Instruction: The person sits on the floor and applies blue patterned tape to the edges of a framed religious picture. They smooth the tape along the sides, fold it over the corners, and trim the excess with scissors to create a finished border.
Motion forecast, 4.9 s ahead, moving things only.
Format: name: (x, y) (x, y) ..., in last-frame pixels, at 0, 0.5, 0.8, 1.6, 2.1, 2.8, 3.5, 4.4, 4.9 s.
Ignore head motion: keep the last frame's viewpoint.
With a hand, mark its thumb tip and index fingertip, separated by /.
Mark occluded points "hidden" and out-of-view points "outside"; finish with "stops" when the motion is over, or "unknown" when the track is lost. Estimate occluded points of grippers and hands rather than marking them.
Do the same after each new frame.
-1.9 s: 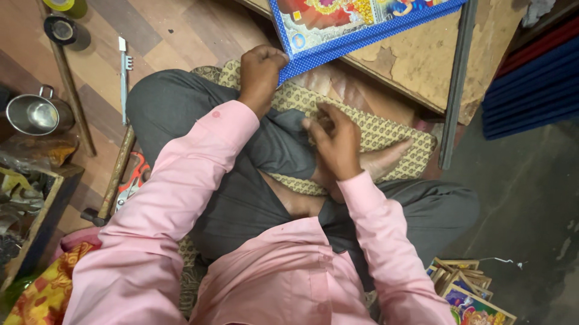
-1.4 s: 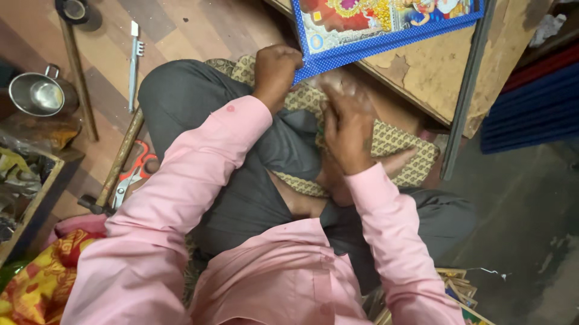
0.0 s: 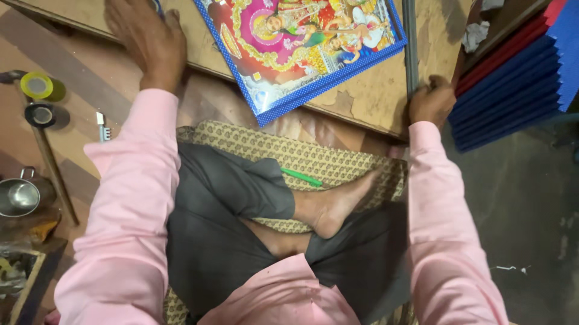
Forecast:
framed religious picture with blue border: (299, 36) (314, 41) (327, 36) (358, 211) (369, 290) outside (374, 324) outside outside
blue tape roll: (204, 75) (152, 27) stops
right hand: (424, 83)/(432, 74) (330, 105)/(322, 96) (363, 59)/(347, 46) (424, 182)/(417, 161) (375, 197)/(379, 174) (379, 211)/(391, 197) (383, 192)/(391, 186) (350, 209)/(352, 207) (343, 210)/(351, 206)

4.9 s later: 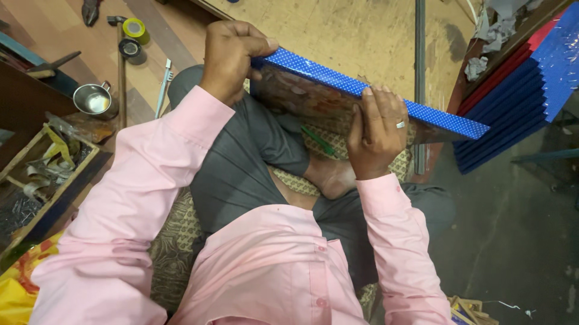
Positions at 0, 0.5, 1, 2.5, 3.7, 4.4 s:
framed religious picture with blue border: (348, 101) (367, 109) (369, 116) (363, 115) (337, 105) (328, 95)
left hand: (272, 42)/(267, 48) (271, 40)/(266, 47) (264, 51)/(263, 45) (422, 113)/(411, 103) (424, 136)/(427, 127) (446, 133)/(460, 127)
right hand: (359, 106)/(367, 90) (309, 89)/(308, 73) (304, 89)/(307, 74) (467, 128)/(464, 132) (468, 139)/(451, 133) (416, 135)/(418, 127)

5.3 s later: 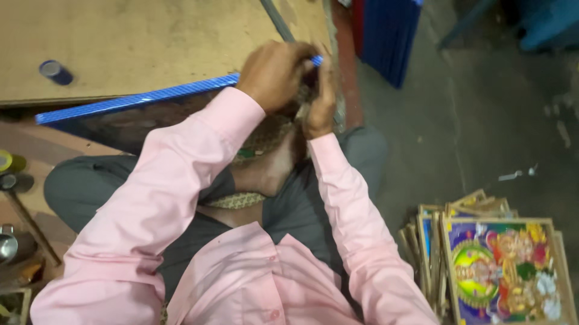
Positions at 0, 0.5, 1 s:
framed religious picture with blue border: (172, 108) (180, 101) (195, 102)
left hand: (309, 64)/(311, 58) (237, 88)/(235, 79) (85, 103)/(65, 93)
right hand: (324, 66)/(318, 45) (323, 42)/(310, 51) (326, 31)/(307, 45)

